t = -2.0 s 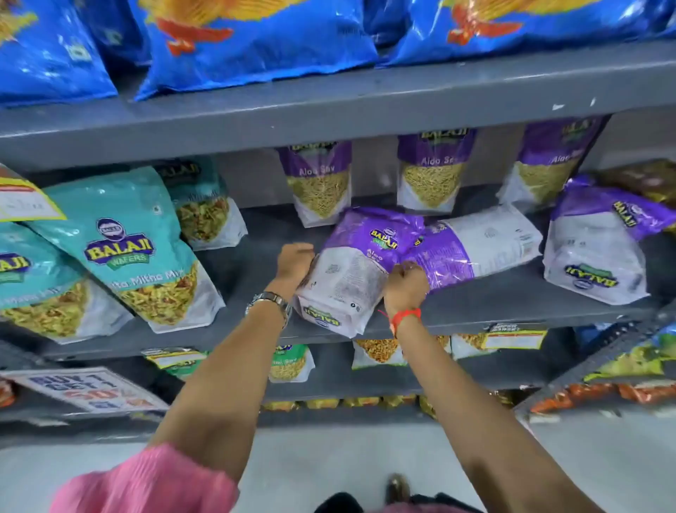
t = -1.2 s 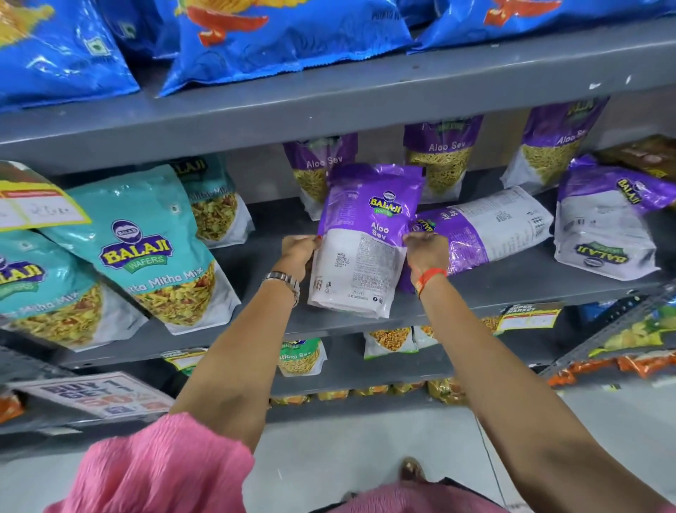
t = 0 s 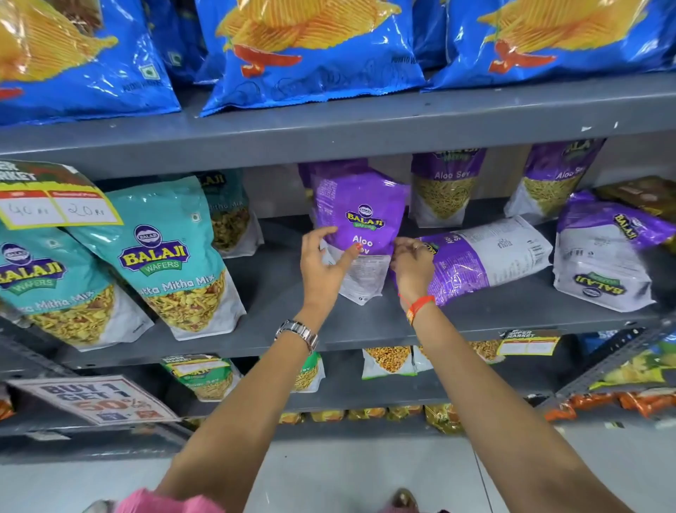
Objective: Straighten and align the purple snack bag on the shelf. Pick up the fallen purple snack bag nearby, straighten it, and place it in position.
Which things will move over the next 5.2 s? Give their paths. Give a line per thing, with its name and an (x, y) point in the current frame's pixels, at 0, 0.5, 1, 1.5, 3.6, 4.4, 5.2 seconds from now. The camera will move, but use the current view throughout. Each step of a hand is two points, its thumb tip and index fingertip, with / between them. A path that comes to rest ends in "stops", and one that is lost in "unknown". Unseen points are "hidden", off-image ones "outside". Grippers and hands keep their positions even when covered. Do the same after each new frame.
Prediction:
purple Aloo Sev snack bag: (359, 231) (332, 229) (330, 228) (330, 228) (319, 246) stops
purple Aloo Sev snack bag: (484, 258) (484, 258) (484, 258) (484, 258) (455, 260) (434, 223) (440, 213)
left hand: (357, 247)/(339, 228) (313, 249)/(302, 245) (290, 241)/(282, 242) (299, 239)/(297, 236) (457, 294)/(445, 298) (403, 223)/(395, 215) (401, 209)/(382, 204)
right hand: (397, 250)/(390, 243) (373, 250)/(373, 239) (374, 222)/(373, 220) (369, 225)/(361, 229) (455, 226)/(451, 227) (467, 205)/(471, 197) (480, 216)/(483, 207)

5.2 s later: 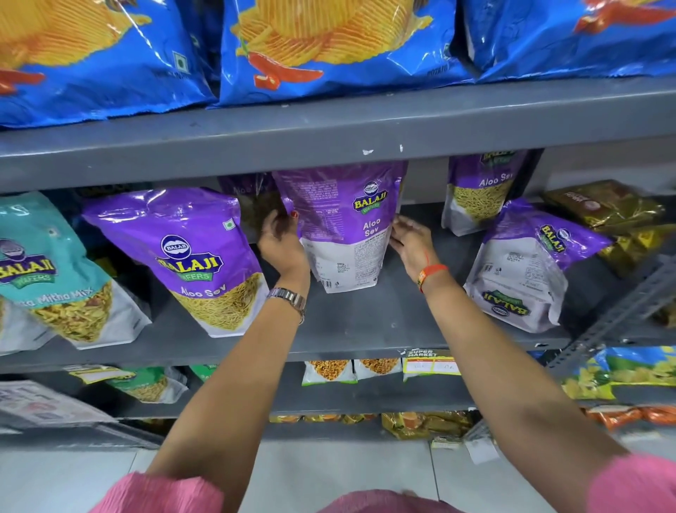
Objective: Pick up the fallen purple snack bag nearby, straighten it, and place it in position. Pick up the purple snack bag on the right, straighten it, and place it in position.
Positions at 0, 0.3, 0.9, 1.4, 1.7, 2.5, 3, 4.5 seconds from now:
purple Aloo Sev snack bag: (342, 224) (351, 224) (320, 229) (319, 229) (321, 227) (326, 235) (326, 245) (321, 244)
purple Aloo Sev snack bag: (528, 264) (528, 264) (528, 264) (528, 264) (528, 264) (528, 264) (528, 264) (518, 254)
left hand: (293, 220)/(277, 214) (345, 235)/(328, 236) (304, 244)/(292, 238) (283, 234)/(279, 230) (277, 235)/(275, 232) (279, 252)/(280, 254) (277, 263)/(283, 263) (496, 229)/(496, 232)
right hand: (390, 226)/(389, 218) (392, 246)/(387, 230) (380, 242)/(384, 227) (367, 210)/(367, 204) (370, 224)/(365, 218) (373, 238)/(371, 236) (385, 253)/(385, 247) (568, 261)/(557, 266)

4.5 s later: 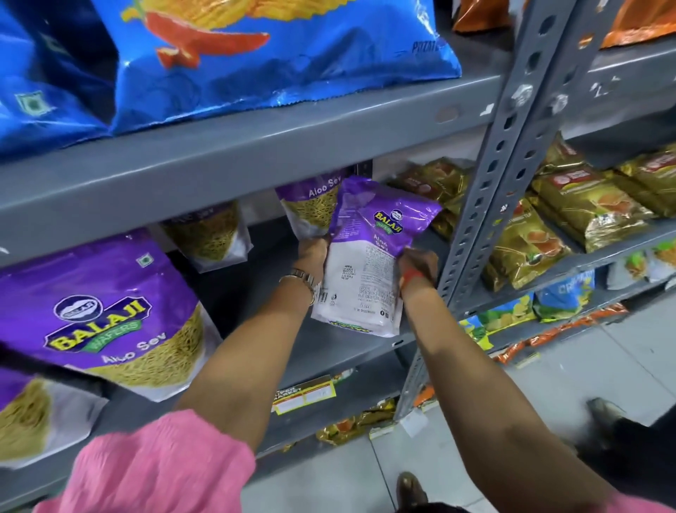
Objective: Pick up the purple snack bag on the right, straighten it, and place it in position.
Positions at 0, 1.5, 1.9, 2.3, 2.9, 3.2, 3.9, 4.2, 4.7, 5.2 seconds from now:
purple Aloo Sev snack bag: (368, 254) (318, 242) (305, 257) (277, 255) (287, 252) (282, 249) (288, 248) (291, 248) (288, 248) (281, 266)
left hand: (336, 237)/(335, 241) (269, 252)/(261, 248) (325, 288)/(303, 263) (287, 288)/(272, 273) (207, 246)/(213, 264) (192, 228)/(202, 238) (234, 276)/(232, 266) (227, 277)/(234, 275) (258, 278)/(261, 265) (246, 295)/(252, 283)
right hand: (406, 253)/(402, 258) (361, 243)/(360, 235) (351, 284)/(341, 270) (310, 294)/(303, 290) (328, 247)/(324, 239) (335, 240)/(334, 238) (338, 249)/(336, 243) (338, 250)/(337, 245) (336, 249)/(333, 248) (336, 269)/(335, 271)

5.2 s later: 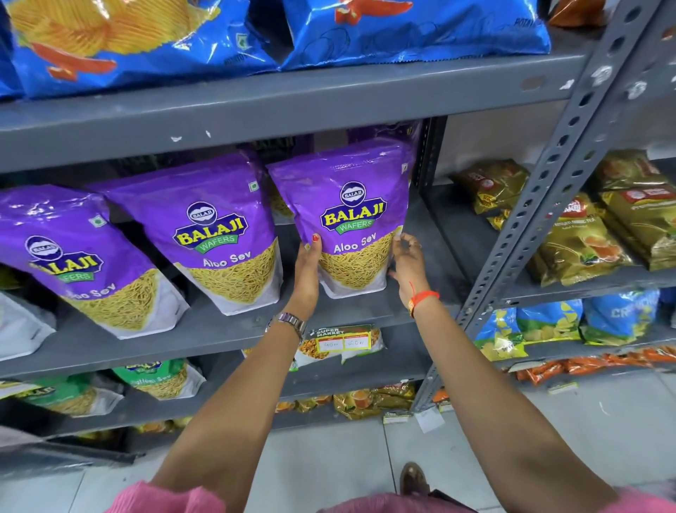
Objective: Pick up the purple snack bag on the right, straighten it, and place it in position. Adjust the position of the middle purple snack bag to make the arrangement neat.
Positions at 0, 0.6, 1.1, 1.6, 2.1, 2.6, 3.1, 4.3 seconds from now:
purple Aloo Sev snack bag: (84, 264) (84, 264) (84, 264) (84, 264) (84, 264) (84, 264) (84, 264) (65, 275)
purple Aloo Sev snack bag: (211, 233) (211, 233) (211, 233) (211, 233) (211, 233) (243, 245) stops
purple Aloo Sev snack bag: (351, 217) (350, 222) (400, 216) (406, 218) stops
left hand: (316, 237)/(320, 231) (313, 252)/(318, 248) (365, 243)/(365, 237) (308, 283)/(301, 274) (206, 258)/(182, 254) (243, 266)/(222, 259) (186, 309)/(182, 302) (50, 293)/(25, 293)
right hand: (393, 234)/(392, 236) (392, 243)/(387, 245) (438, 244)/(433, 246) (355, 294)/(363, 292) (248, 253)/(269, 239) (279, 259)/(292, 252) (236, 308)/(258, 305) (87, 323)/(158, 271)

